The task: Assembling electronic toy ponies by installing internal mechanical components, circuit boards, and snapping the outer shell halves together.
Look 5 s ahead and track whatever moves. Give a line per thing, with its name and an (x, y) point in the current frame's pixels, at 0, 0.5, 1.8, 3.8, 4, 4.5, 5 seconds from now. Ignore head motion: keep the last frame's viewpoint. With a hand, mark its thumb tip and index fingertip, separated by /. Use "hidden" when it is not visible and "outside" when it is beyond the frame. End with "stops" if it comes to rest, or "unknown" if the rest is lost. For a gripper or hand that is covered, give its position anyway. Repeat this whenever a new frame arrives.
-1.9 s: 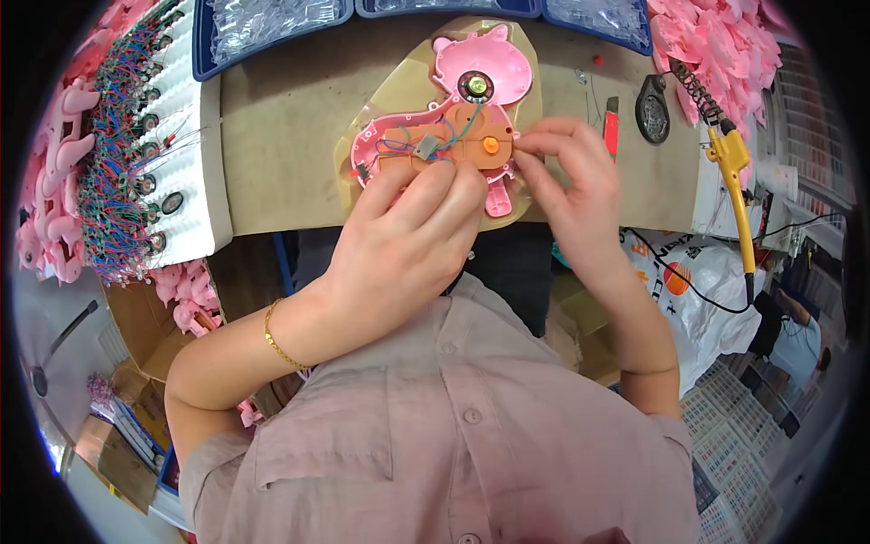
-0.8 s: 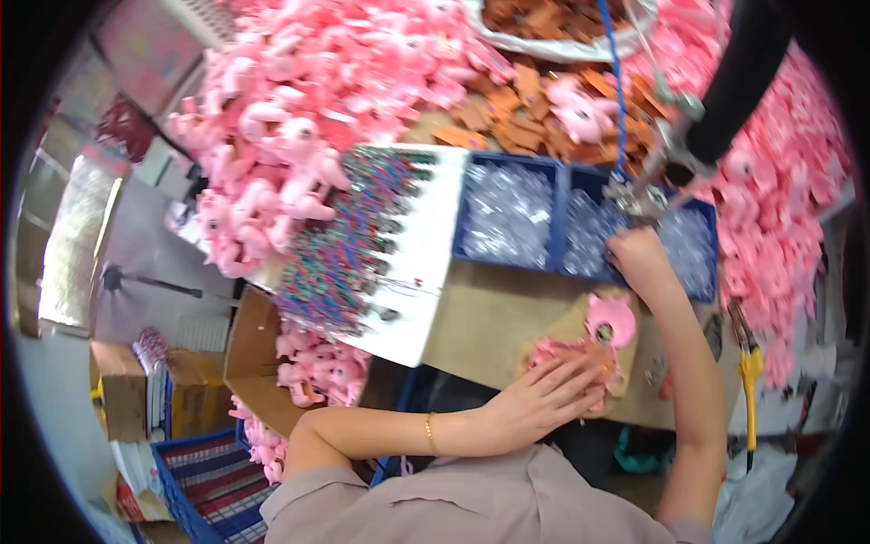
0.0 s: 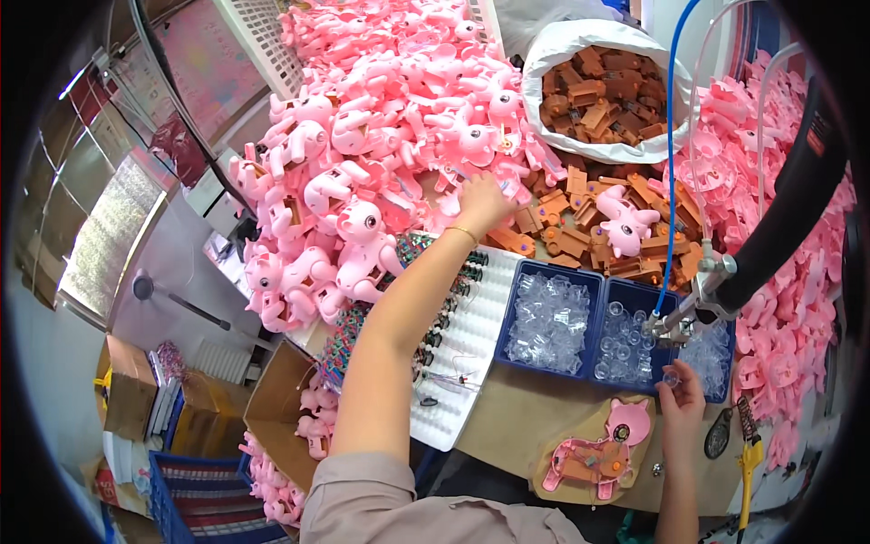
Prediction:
pink pony shell half with eye and legs: (476, 160) (497, 377) (530, 419) (598, 424) (641, 462) (626, 445) (612, 449)
clear plastic dome cap: (672, 377) (636, 476) (625, 464) (625, 464) hidden hidden hidden
left hand: (505, 200)/(479, 174) (474, 387)/(474, 345) (521, 445)/(529, 407) (560, 458)/(576, 434) (595, 455)/(620, 441) (569, 472)/(591, 452) (570, 485)/(592, 464)
right hand: (661, 392)/(671, 367) (634, 487)/(641, 469) (597, 495)/(589, 488) (655, 445)/(653, 430) (628, 460)/(621, 426) (616, 455)/(609, 433) (604, 469)/(608, 425)

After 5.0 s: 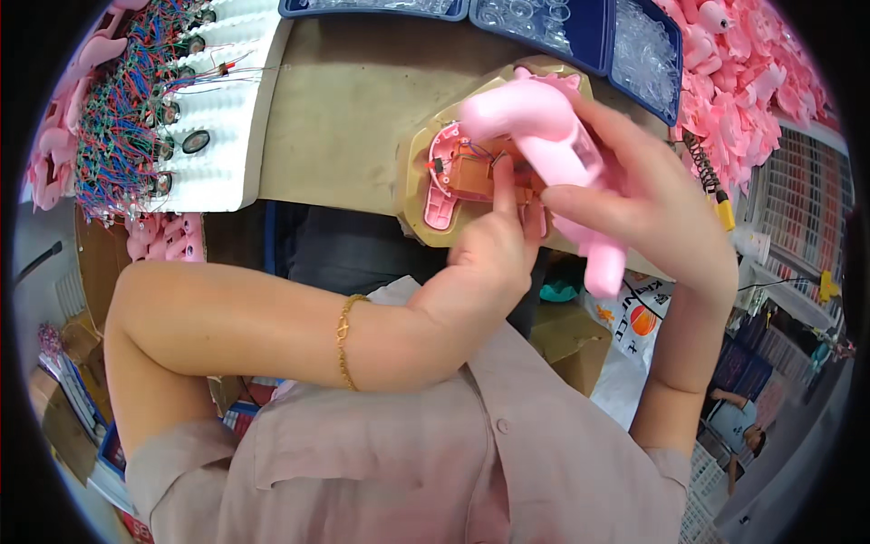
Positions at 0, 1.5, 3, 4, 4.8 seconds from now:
pink pony shell half with gearbox and wiring: (476, 170) (476, 170) (498, 158) (517, 276) (571, 232)
pink pony shell half with eye and legs: (560, 156) (543, 150) (533, 144) (637, 249) (615, 294)
left hand: (480, 231)/(509, 191) (506, 193)/(548, 134) (514, 196)/(509, 141) (542, 273)/(585, 183) (532, 386)/(556, 167)
right hand: (556, 195)/(538, 113) (538, 217)/(515, 236) (593, 99)/(587, 100) (802, 304)/(704, 229) (755, 316)/(705, 189)

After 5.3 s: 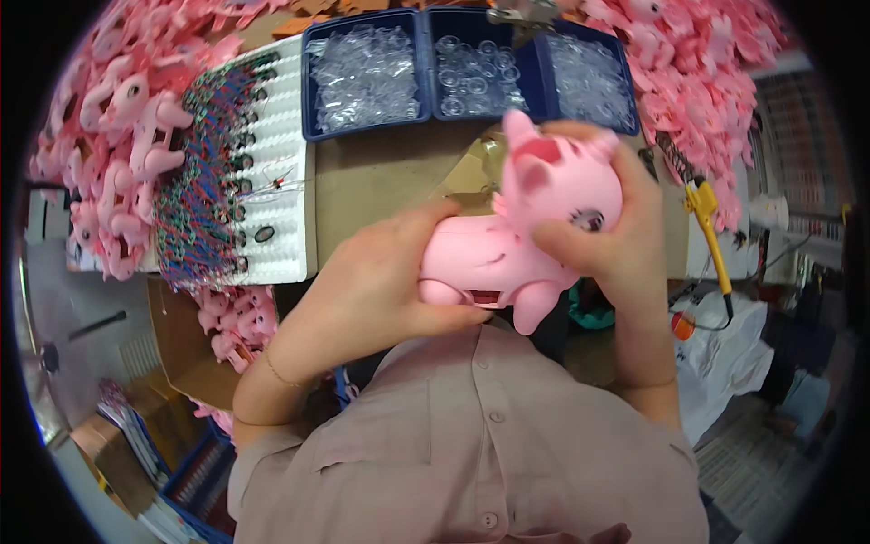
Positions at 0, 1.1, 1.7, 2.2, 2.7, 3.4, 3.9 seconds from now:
pink pony shell half with gearbox and wiring: (523, 224) (534, 340) (532, 355) (572, 263) (491, 333) (435, 381) (229, 300)
pink pony shell half with eye and legs: (523, 245) (494, 338) (491, 353) (515, 250) (451, 315) (406, 349) (225, 301)
clear plastic dome cap: hidden (517, 411) (514, 427) (582, 212) (510, 271) (460, 323) hidden
left hand: (476, 308)/(459, 214) (509, 378)/(507, 322) (503, 393)/(511, 349) (488, 272)/(498, 257) (459, 345)/(484, 339) (389, 398)/(430, 354) (234, 309)/(237, 308)
right hand: (534, 230)/(546, 133) (538, 366)/(499, 319) (532, 381)/(491, 364) (594, 207)/(526, 215) (540, 343)/(514, 232) (464, 440)/(383, 307) (472, 271)/(451, 255)

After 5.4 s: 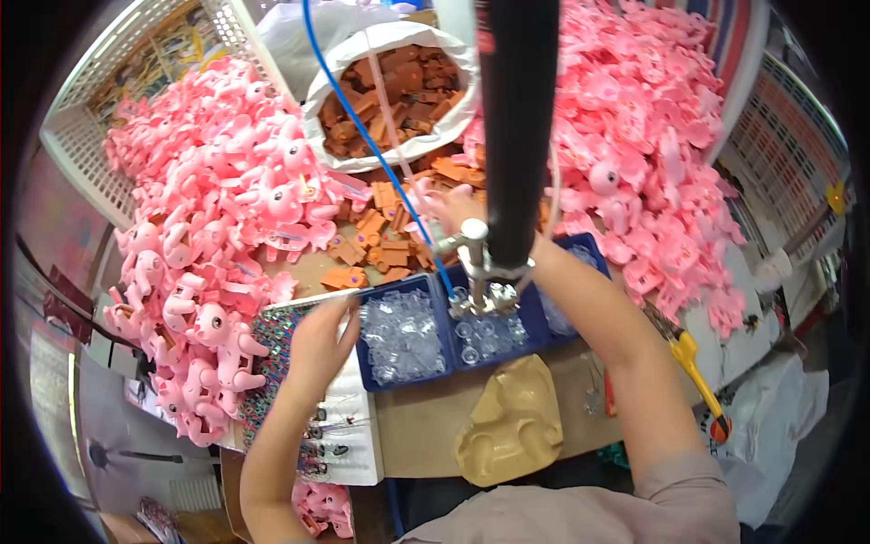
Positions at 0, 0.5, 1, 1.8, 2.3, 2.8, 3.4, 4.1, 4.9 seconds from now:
brown gearbox module: hidden (366, 228) (333, 344) (449, 442) (490, 435) (513, 478) (519, 418) stops
wire harness with circuit board and speaker: (343, 432) (343, 432) (343, 432) (343, 432) (343, 432) (343, 432) (340, 416) (425, 447) (468, 428)
left hand: (355, 320)/(353, 306) (372, 245)/(359, 219) (303, 332)/(327, 318) (425, 448)/(429, 429) (479, 438)/(478, 420) (491, 497)/(500, 463) (354, 439)/(334, 411) (405, 467)/(395, 442) (467, 473)/(461, 454)
right hand: (425, 218)/(415, 203) (402, 232)/(399, 222) (482, 139)/(485, 133) (524, 465)/(505, 427) (525, 452)/(529, 440) (543, 491)/(534, 458) (574, 415)/(565, 391) (467, 483)/(462, 477) (461, 472)/(458, 459)

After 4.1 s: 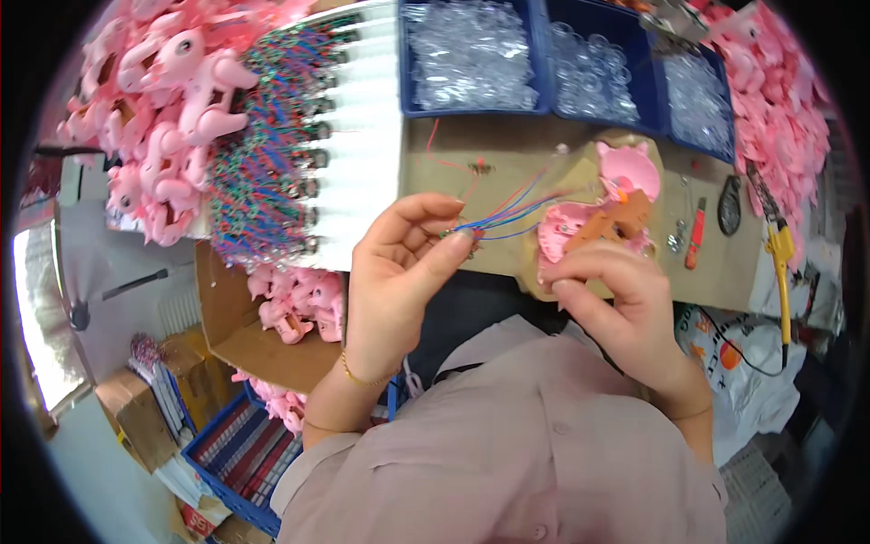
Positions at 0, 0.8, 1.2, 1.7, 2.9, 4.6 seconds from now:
wire harness with circuit board and speaker: (478, 220) (564, 207) (502, 219) (549, 202) (520, 222) (522, 220)
yellow soldering gun: (780, 246) (780, 246) (780, 246) (784, 236) (653, 365) (636, 360)
left hand: (462, 241)/(450, 195) (559, 276)/(562, 239) (502, 233)/(502, 219) (549, 256)/(570, 249) (554, 267)/(551, 267) (560, 264)/(554, 265)
right hand: (557, 294)/(551, 280) (576, 270)/(588, 243) (722, 271)/(721, 255) (789, 250)/(797, 229) (640, 428)/(695, 391) (617, 407)/(654, 379)

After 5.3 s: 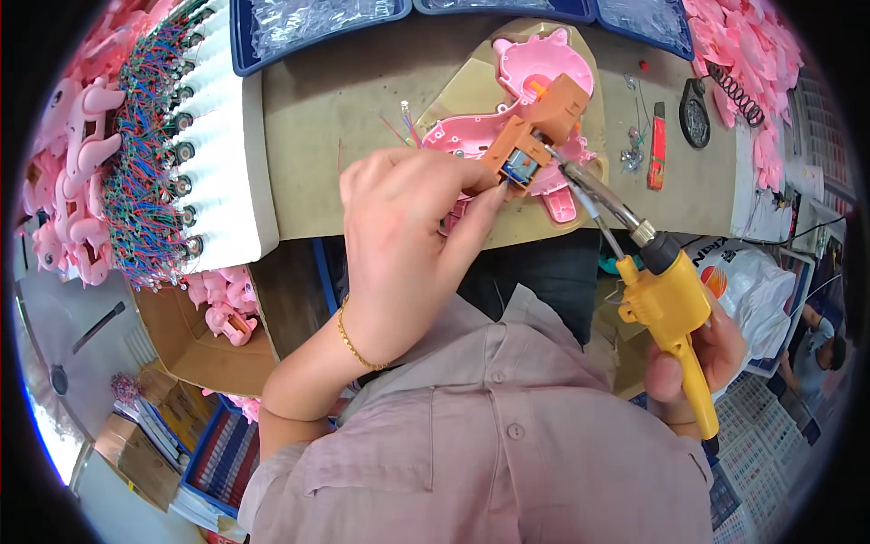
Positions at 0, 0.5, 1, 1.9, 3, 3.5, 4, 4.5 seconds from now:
wire harness with circuit board and speaker: (442, 204) (446, 207) (447, 209) (424, 195) (461, 217) stops
yellow soldering gun: (666, 296) (639, 298) (643, 298) (699, 266) (664, 294) (634, 303) (610, 314) (656, 286)
left hand: (489, 197)/(480, 192) (483, 195)/(472, 193) (489, 200)/(480, 192) (359, 182)/(365, 169) (491, 212)/(492, 198) (494, 215)/(488, 213) unknown
right hand: (649, 393)/(719, 317) (626, 374)/(689, 318) (627, 384)/(688, 324) (705, 340)/(743, 275) (656, 378)/(711, 303) (619, 374)/(689, 307) (614, 361)/(619, 293) (640, 362)/(709, 304)

